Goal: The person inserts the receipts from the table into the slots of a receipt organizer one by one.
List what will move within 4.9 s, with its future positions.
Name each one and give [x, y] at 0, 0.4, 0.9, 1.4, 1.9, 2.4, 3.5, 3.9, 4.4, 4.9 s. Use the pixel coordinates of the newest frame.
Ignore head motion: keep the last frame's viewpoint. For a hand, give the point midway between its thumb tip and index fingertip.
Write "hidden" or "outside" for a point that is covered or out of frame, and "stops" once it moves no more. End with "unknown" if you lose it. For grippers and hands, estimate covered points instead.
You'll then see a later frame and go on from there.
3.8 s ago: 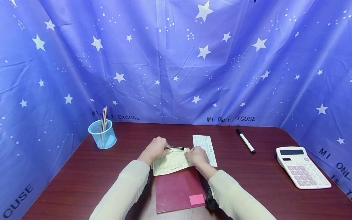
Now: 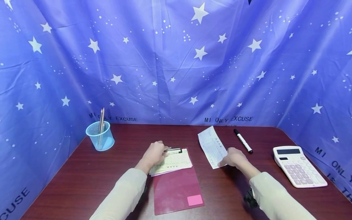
white receipt: [209, 148] [211, 147] [214, 145] [198, 149] [177, 166] [169, 166] [167, 161] [168, 161] [169, 161] [170, 161]

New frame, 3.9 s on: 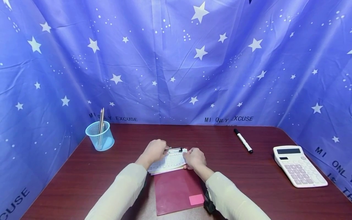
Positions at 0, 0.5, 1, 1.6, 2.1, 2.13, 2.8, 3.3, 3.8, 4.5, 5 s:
dark red clipboard: [177, 182] [176, 181] [177, 181] [182, 178] [190, 174] stops
white receipt: [168, 161] [169, 161] [171, 161] [189, 158] stops
left hand: [169, 152] [170, 152] [169, 152] [178, 151] [185, 149] [185, 148] [179, 147] [160, 145] [168, 150] [179, 153] [180, 154]
right hand: [188, 157] [187, 156] [192, 159] [199, 171] [207, 178] [208, 178] [215, 166] [221, 152] [212, 162] [199, 150] [198, 149]

